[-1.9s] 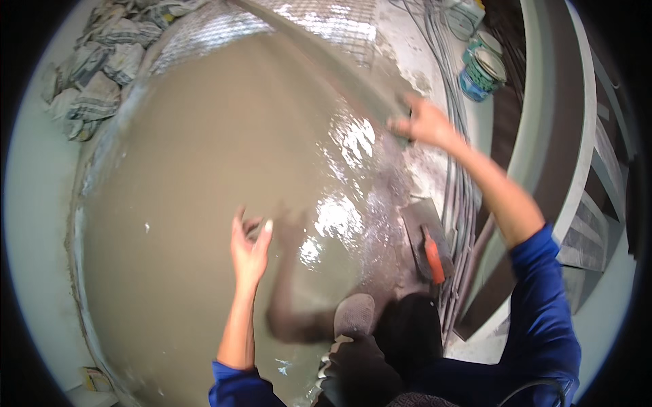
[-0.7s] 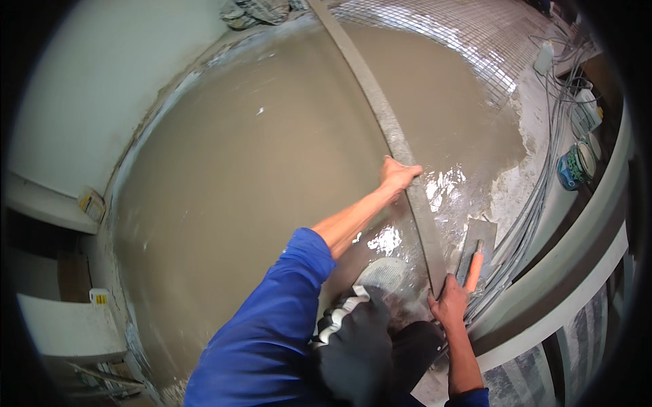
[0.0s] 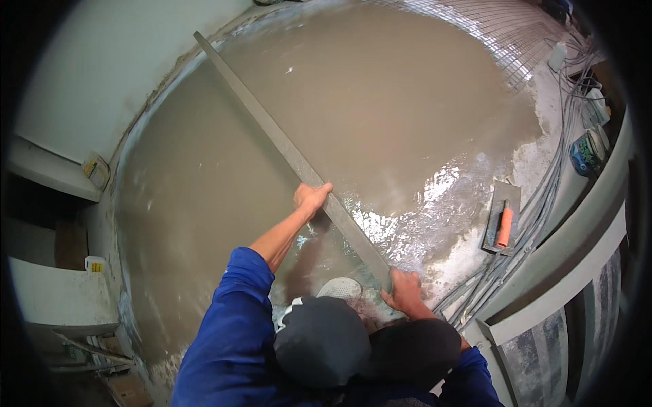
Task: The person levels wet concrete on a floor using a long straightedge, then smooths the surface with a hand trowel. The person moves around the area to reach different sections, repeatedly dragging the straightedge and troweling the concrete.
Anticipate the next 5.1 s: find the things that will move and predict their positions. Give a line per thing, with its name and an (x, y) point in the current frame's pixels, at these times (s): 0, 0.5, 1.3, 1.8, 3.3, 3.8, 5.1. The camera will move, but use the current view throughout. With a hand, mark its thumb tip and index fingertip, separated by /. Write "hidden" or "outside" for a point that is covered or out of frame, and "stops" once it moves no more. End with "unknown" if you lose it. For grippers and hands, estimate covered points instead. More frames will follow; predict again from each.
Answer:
long metal straightedge: (295, 161) (291, 172) (289, 157) (293, 150) (299, 141) (311, 134) (345, 122)
left hand: (328, 187)/(317, 194) (321, 196)/(308, 203) (320, 184)/(296, 181) (319, 172)/(299, 171) (324, 161)/(303, 159) (336, 160)/(310, 153) (369, 152)/(341, 143)
right hand: (382, 293)/(392, 273) (369, 295)/(379, 275) (358, 274)/(369, 258) (354, 262)/(365, 247) (357, 252)/(369, 236) (362, 256)/(375, 240) (392, 250)/(404, 237)

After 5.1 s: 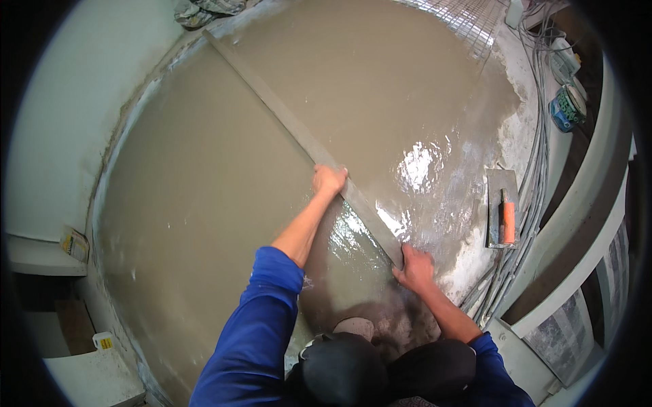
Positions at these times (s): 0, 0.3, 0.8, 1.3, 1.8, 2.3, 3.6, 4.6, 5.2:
long metal straightedge: (312, 146) (319, 140) (342, 137) (360, 129) (372, 114) (386, 68) (436, 26) (432, 34) (409, 31)
left hand: (346, 172)/(313, 168) (354, 168)/(320, 164) (381, 172)/(351, 167) (400, 167)/(371, 162) (411, 157)/(380, 150) (313, 247)/(294, 233) (257, 327)/(239, 335) (224, 355)/(214, 361) (393, 124)/(387, 142)
right hand: (396, 271)/(405, 254) (400, 271)/(410, 253) (423, 275)/(434, 256) (438, 269)/(449, 248) (437, 257)/(450, 241) (441, 189)/(452, 174) (506, 102)/(510, 97) (499, 117)/(506, 110) (419, 119)/(433, 105)

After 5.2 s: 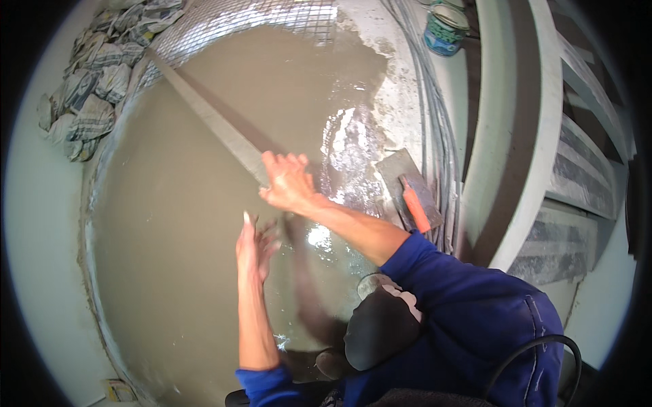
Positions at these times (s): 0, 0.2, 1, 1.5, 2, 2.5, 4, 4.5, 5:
long metal straightedge: (209, 115) (197, 130) (147, 184) (165, 162) (166, 147) stops
hand trowel with orange handle: (409, 192) (409, 192) (393, 126) (357, 199) (354, 116) (376, 171) (328, 37) (395, 76) (357, 42)
left hand: (245, 215)/(260, 217) (241, 193)/(262, 190) (171, 222)/(188, 221) (174, 240)/(187, 235) (172, 238)/(184, 235) (172, 243)/(184, 241) (171, 248)/(184, 246) stops
right hand: (266, 190)/(271, 167) (257, 214)/(256, 189) (428, 156)/(433, 136) (379, 199)/(376, 192) (370, 119)/(374, 112) (374, 172)/(375, 167) (318, 24)/(328, 32) (392, 58)/(396, 68) (347, 21)/(351, 23)

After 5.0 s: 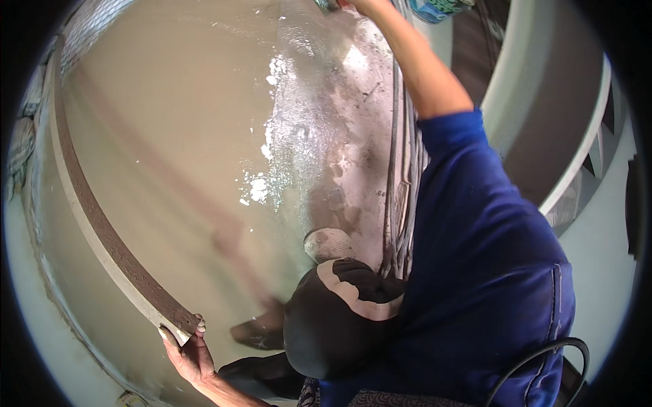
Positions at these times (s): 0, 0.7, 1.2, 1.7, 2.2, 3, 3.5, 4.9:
long metal straightedge: (90, 212) (81, 202) (86, 215) (116, 154) (122, 115) (112, 156) (110, 278) (197, 387)
hand trowel with orange handle: (328, 4) (355, 155) stops
left hand: (159, 332)/(164, 310) (159, 318)/(169, 296) (164, 313)/(176, 299) (232, 237)/(232, 231) (168, 98)/(150, 124) (202, 186)/(172, 199) (173, 294)/(159, 289) (210, 372)/(207, 373)
right hand: outside (367, 82)/(383, 77) (429, 54)/(438, 53) (242, 216)/(242, 183) (255, 202)/(243, 169) (316, 248)/(301, 216) (307, 278)/(284, 258) (282, 373)/(270, 369)

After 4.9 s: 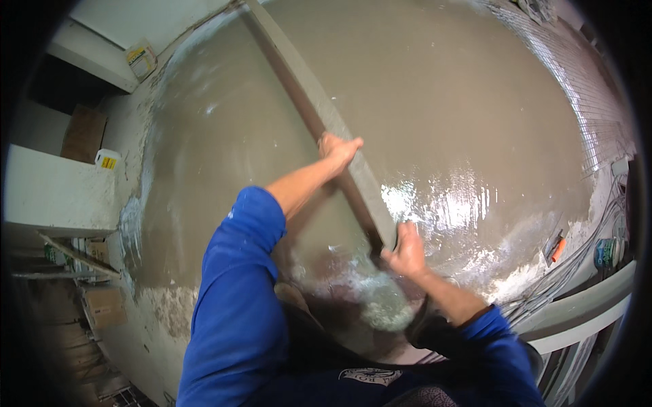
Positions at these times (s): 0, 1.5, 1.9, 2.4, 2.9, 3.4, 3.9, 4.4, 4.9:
long metal straightedge: (326, 117) (235, 218) (237, 220) (234, 218) (233, 195) (236, 171) (261, 177) (231, 232) (226, 236)
left hand: (359, 144)/(332, 140) (298, 250)/(281, 252) (296, 249)/(276, 252) (289, 245)/(263, 244) (278, 217)/(252, 215) (276, 192)/(253, 190) (289, 199)/(267, 195) (267, 250)/(246, 251) (268, 258)/(250, 261)
right hand: (387, 250)/(398, 231) (349, 311)/(353, 290) (346, 312)/(349, 292) (346, 310)/(347, 291) (329, 287)/(331, 268) (318, 268)/(322, 250) (326, 290)/(332, 269) (325, 321)/(325, 301) (328, 323)/(326, 302)

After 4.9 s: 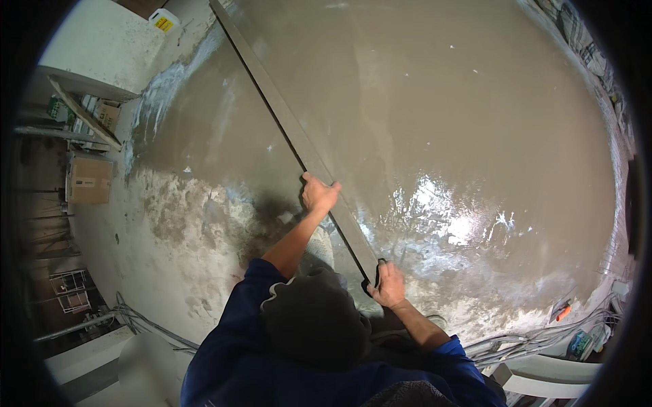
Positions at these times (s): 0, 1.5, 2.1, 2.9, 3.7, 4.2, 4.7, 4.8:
long metal straightedge: (297, 137) (346, 77) (386, 104) (430, 92) (404, 127) (319, 76) (303, 84) (302, 83)
left hand: (336, 185)/(309, 179) (371, 118)/(338, 101) (396, 113)/(366, 89) (434, 125)/(413, 94) (420, 80)/(398, 61) (338, 121)/(301, 94) (327, 126)/(296, 111) (325, 124)/(296, 110)
right hand: (369, 287)/(379, 263) (381, 221)/(395, 205) (389, 218)/(406, 205) (404, 223)/(425, 214) (387, 218)/(410, 205) (342, 242)/(359, 224) (336, 232)/(350, 214) (333, 229)/(347, 211)

